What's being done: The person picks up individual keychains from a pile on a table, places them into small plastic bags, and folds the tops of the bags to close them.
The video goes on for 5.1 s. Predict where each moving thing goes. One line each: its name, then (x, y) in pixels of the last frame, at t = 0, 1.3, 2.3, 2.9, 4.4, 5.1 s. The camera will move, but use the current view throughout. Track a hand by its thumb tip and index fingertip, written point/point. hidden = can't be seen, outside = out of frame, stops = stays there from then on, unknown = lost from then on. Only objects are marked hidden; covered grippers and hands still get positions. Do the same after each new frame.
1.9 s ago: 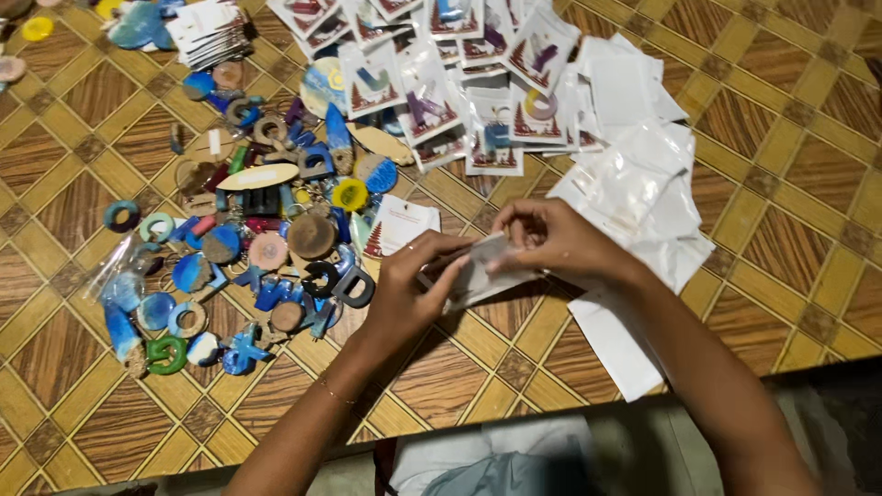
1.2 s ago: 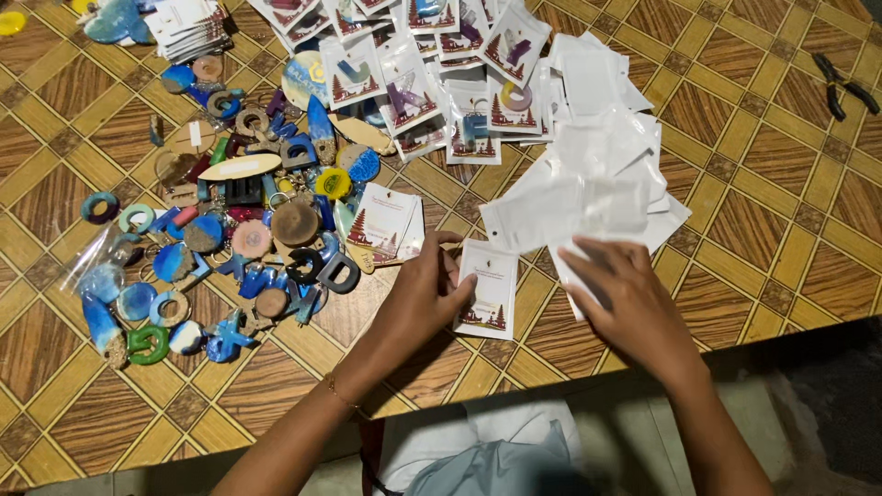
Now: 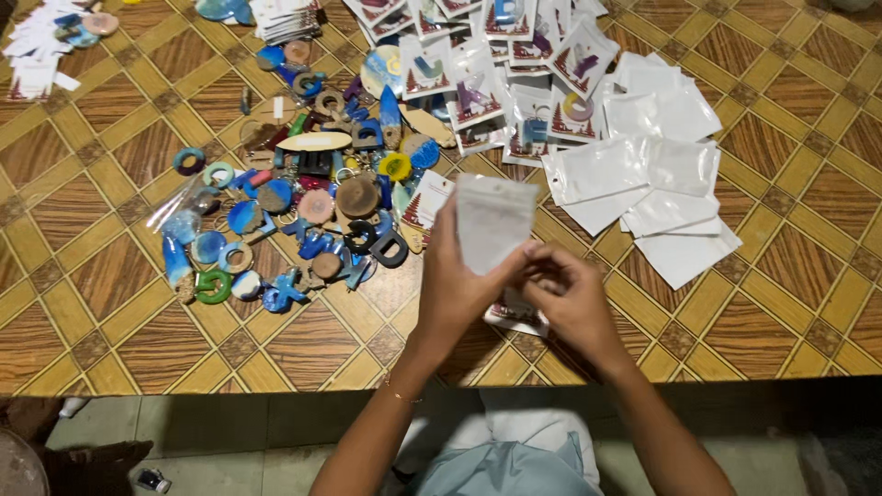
white plastic zip pouch: (493, 225) (457, 202) (466, 224) (470, 232) (465, 232) (504, 248)
card printed with red trees: (430, 201) (529, 163) (515, 225) (524, 233) (511, 233) (506, 248)
left hand: (532, 251)/(459, 183) (480, 233)/(457, 167) (491, 257)/(486, 185) (483, 268)/(492, 191) (496, 260)/(487, 189) (519, 275)/(514, 212)
right hand: (513, 290)/(522, 262) (546, 184)/(559, 177) (538, 233)/(533, 223) (550, 244)/(541, 236) (535, 239)/(528, 238) (516, 253)/(529, 241)

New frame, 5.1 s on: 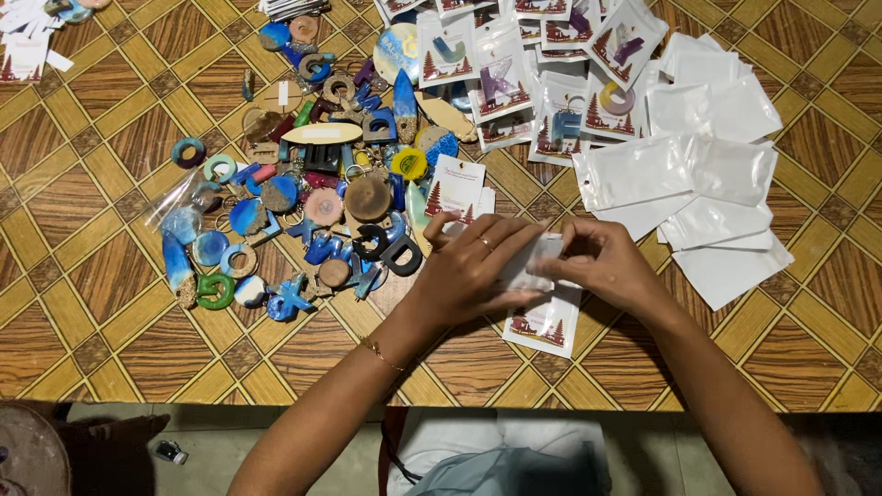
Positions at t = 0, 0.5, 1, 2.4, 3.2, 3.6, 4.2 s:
white plastic zip pouch: (526, 265) (550, 290) (572, 293) (561, 323) (551, 333) stops
white plastic zip pouch: (634, 171) (634, 171) (634, 171) (634, 171) (627, 175) (567, 224) (469, 305)
card printed with red trees: (528, 263) (551, 283) hidden (548, 298) (541, 307) stops
left hand: (543, 298)/(540, 229) (567, 313)/(567, 248) (564, 301)/(575, 237) (576, 326)/(553, 238) (551, 338)/(541, 285) (551, 330)/(528, 261) (430, 283)/(467, 249)
right hand: (539, 270)/(555, 256) (528, 294)/(541, 246) (491, 380)/(468, 340) (557, 315)/(566, 283) (640, 219)/(632, 179) (629, 226)/(625, 221) (500, 300)/(505, 289)

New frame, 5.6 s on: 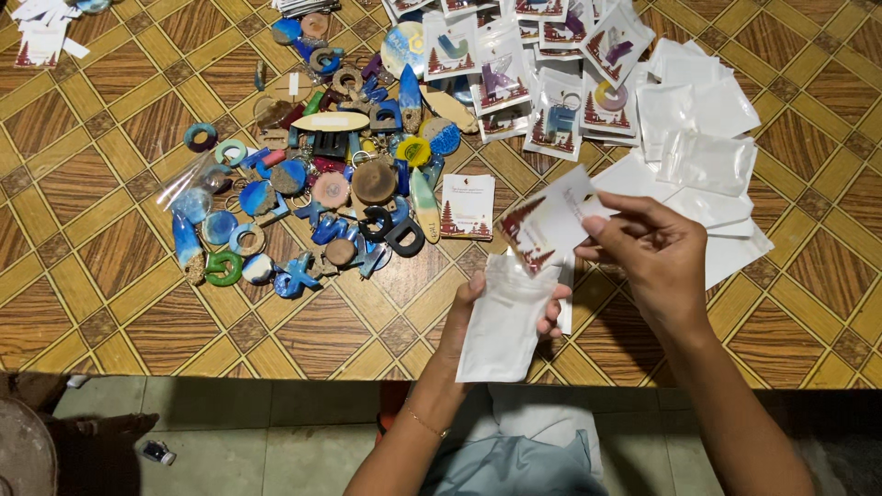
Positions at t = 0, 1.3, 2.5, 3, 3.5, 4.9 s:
white plastic zip pouch: (504, 320) (506, 323) (492, 236) (490, 224) (494, 223) (521, 221)
card printed with red trees: (550, 219) (565, 272) (520, 204) (513, 211) (508, 216) (516, 230)
left hand: (476, 275)/(562, 290) (503, 273)/(575, 296) (507, 172)/(555, 228) (508, 170)/(558, 221) (513, 171)/(565, 214) (525, 182)/(566, 232)
right hand: (592, 225)/(601, 196) (590, 262)/(579, 254) (561, 205)/(560, 185) (551, 209)/(553, 194) (564, 198)/(552, 186) (545, 227)/(543, 211)

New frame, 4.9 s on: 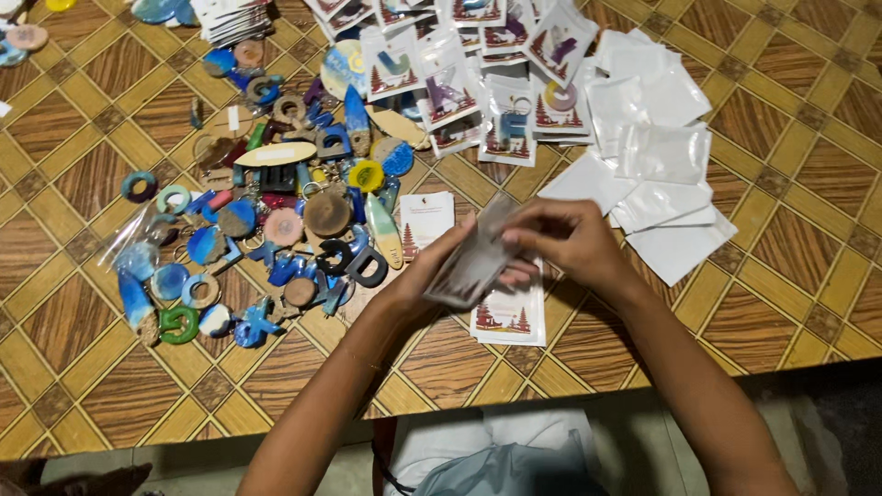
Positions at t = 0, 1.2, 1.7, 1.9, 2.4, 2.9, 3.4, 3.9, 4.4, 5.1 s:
white plastic zip pouch: (474, 254) (494, 287) stops
white plastic zip pouch: (582, 185) (518, 232) (415, 231) (353, 211) (387, 228) (431, 257) (434, 266) (434, 270) (440, 262) (495, 234)
card printed with red trees: (474, 258) (491, 290) (491, 290) (491, 290) (491, 290) (491, 290) (491, 290) (491, 290) (491, 290) hidden
card printed with red trees: (426, 223) (426, 223) (426, 223) (426, 223) (448, 217) (513, 147) (493, 192) (482, 210) (455, 244) (492, 245)
left hand: (475, 209)/(529, 248) (438, 213)/(495, 231) (357, 182)/(441, 179) (269, 176)/(389, 138) (312, 182)/(429, 170) (414, 197)/(489, 225) (423, 199)/(498, 245) (434, 196)/(509, 243) (430, 196)/(505, 244) (496, 228)/(477, 264)
right hand: (505, 248)/(502, 231) (554, 266)/(555, 259) (485, 255)/(483, 247) (453, 220)/(455, 183) (456, 212)/(460, 188) (542, 153)/(547, 136) (533, 178)/(530, 165) (518, 190)/(511, 177) (500, 216)/(490, 205) (509, 220)/(519, 163)

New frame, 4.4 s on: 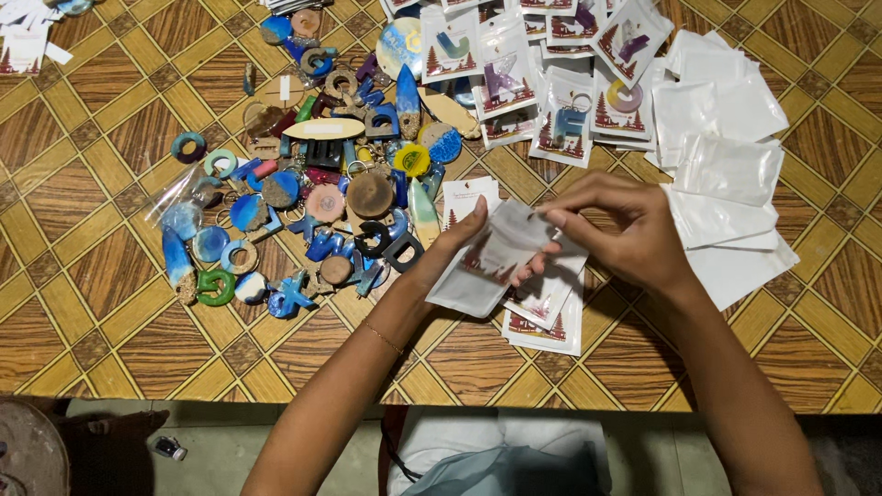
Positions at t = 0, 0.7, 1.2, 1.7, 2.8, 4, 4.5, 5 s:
white plastic zip pouch: (487, 260) (555, 239) (556, 281) stops
white plastic zip pouch: hidden hidden (738, 122) (771, 97) (390, 177) (479, 259) stops
card printed with red trees: (502, 244) (538, 248) (537, 271) (537, 271) (537, 271) hidden hidden hidden
card printed with red trees: (469, 200) (469, 200) (469, 200) (469, 200) (469, 200) (541, 176) (543, 198) (542, 198)
left hand: (485, 191)/(554, 249) (550, 233)/(524, 268) (544, 257)/(491, 266) (523, 234)/(495, 261) (303, 165)/(405, 113) (469, 198)/(542, 239) (483, 211)/(544, 255) (481, 210)/(548, 259)
right hand: (555, 220)/(545, 208) (561, 225)/(579, 166) (720, 120)/(729, 105) (819, 111)/(871, 77) (510, 203)/(522, 182) (584, 167)/(592, 141) (581, 181)/(587, 156) (581, 176)/(589, 154)

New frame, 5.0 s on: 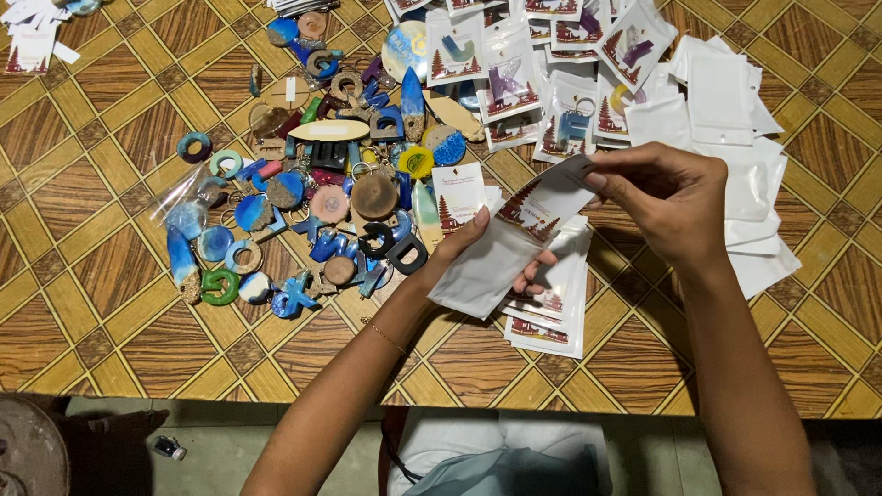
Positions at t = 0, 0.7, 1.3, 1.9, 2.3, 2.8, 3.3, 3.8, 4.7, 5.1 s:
card printed with red trees: (549, 200) (558, 181) (559, 204) (555, 224) (560, 223) (561, 232) (556, 240) (540, 239) (496, 261) (494, 267)
left hand: (487, 212)/(553, 261) (480, 217)/(555, 254) (479, 215)/(553, 262) (503, 230)/(556, 272) (502, 229)/(559, 277) (507, 229)/(560, 271) (515, 233)/(562, 271) (502, 213)/(562, 259) (486, 206)/(549, 227) (493, 204)/(547, 232)
right hand: (587, 178)/(595, 156) (600, 167)/(612, 150) (612, 187)/(618, 168) (600, 197)/(600, 187) (585, 217)/(583, 210) (575, 240)/(570, 224) (577, 241)/(568, 237) (581, 225)/(573, 211) (552, 245)/(537, 218) (545, 252)/(530, 217)

